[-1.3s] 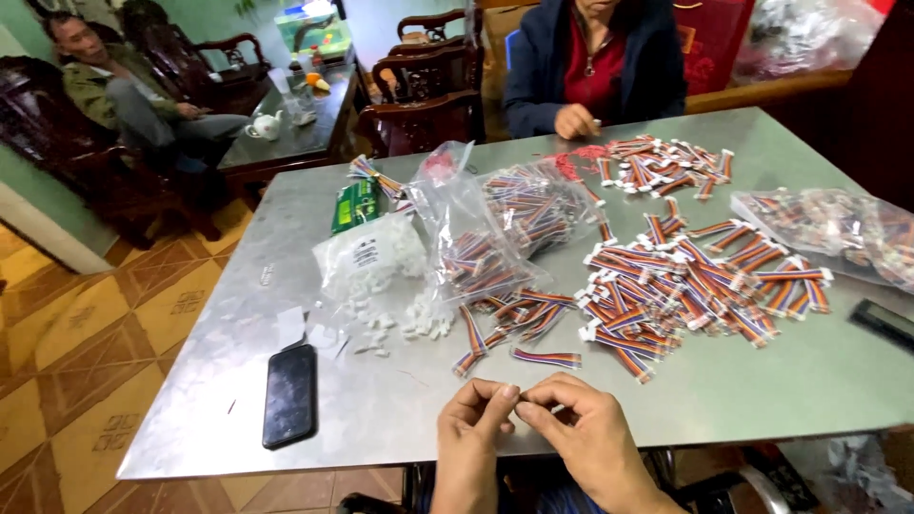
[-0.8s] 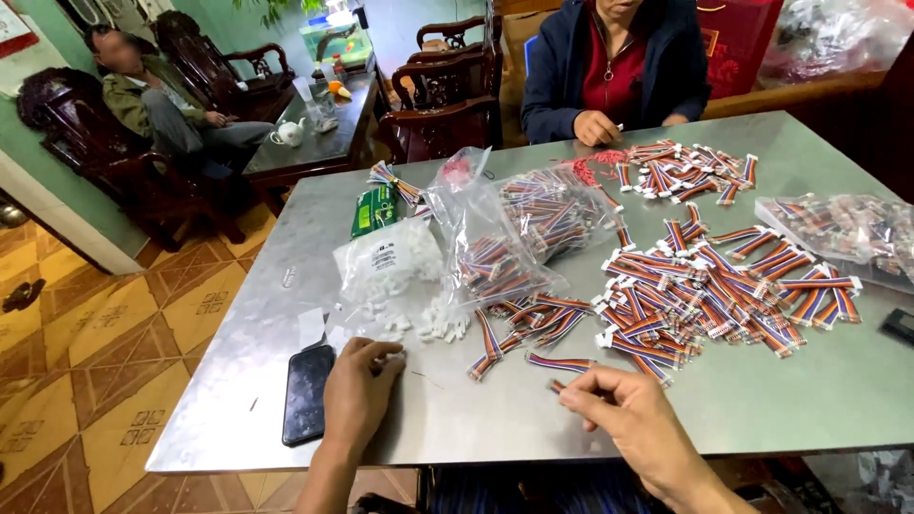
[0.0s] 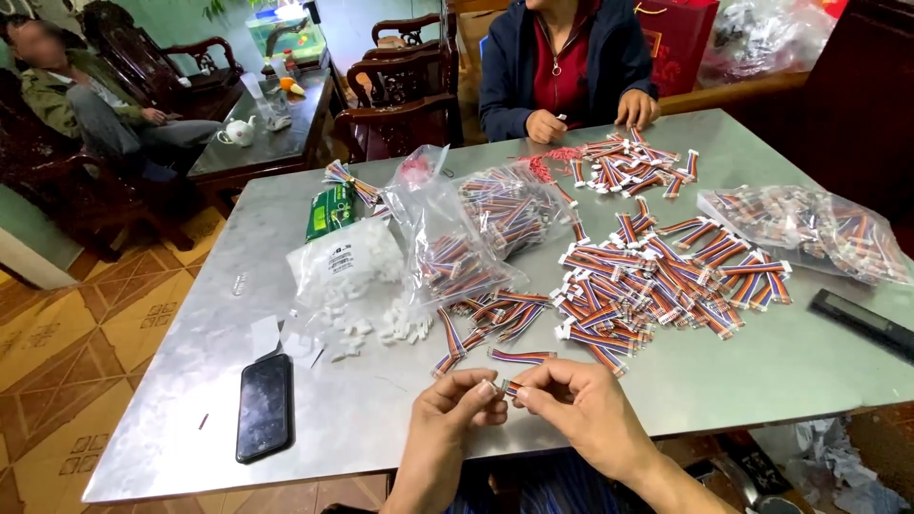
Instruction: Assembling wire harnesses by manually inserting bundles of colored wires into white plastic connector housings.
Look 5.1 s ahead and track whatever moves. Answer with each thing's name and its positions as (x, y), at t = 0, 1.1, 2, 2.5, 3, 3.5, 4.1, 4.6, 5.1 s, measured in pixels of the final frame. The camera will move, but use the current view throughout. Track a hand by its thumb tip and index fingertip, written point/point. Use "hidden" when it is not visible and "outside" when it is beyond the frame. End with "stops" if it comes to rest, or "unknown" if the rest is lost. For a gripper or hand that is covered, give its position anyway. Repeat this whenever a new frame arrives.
multicolored ribbon wire bundle: (518, 390) (514, 396) (515, 402) (523, 408) (521, 399) (521, 401) (511, 408) (519, 411) hidden
white plastic connector housing: (498, 383) (499, 390) (501, 398) (508, 405) (506, 399) (510, 401) hidden hidden hidden
left hand: (492, 386)/(495, 378) (493, 382)/(505, 376) (496, 388)/(507, 385) (503, 407)/(514, 392) (501, 399)/(514, 391) (506, 400)/(515, 390) (504, 399)/(507, 414) (510, 403)/(512, 418) (502, 403)/(471, 352)
right hand: (520, 391)/(521, 406) (517, 397)/(515, 413) (518, 401)/(524, 420) (520, 408)/(528, 422) (519, 400)/(519, 413) (516, 407)/(522, 422) (510, 411)/(514, 428) (514, 412)/(521, 427) (531, 368)/(535, 363)

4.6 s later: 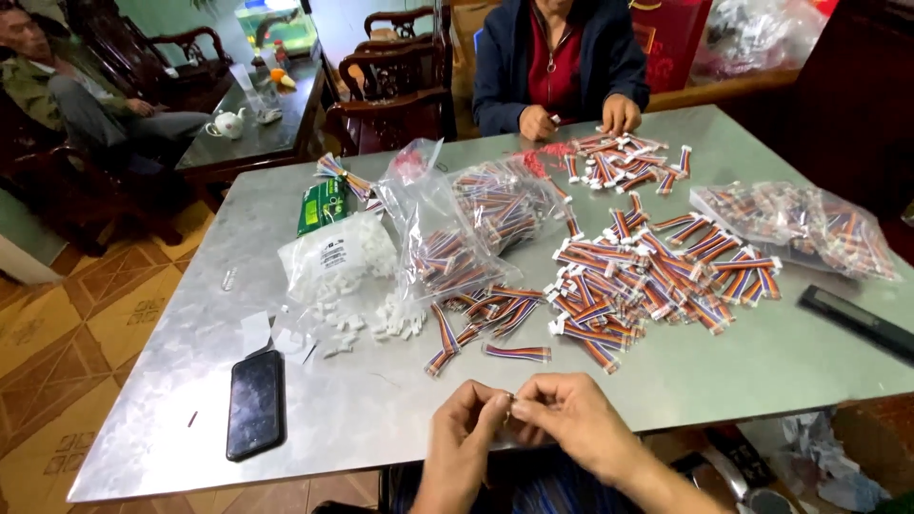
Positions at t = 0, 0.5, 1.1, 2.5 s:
multicolored ribbon wire bundle: (516, 353) (518, 357) (516, 356) (497, 393)
left hand: (505, 398)/(506, 412) (497, 397)/(466, 346) (520, 395)/(522, 395) (493, 379)/(488, 397)
right hand: (509, 407)/(516, 421) (526, 363)/(529, 358) (510, 375)/(517, 383) (500, 399)/(501, 411)

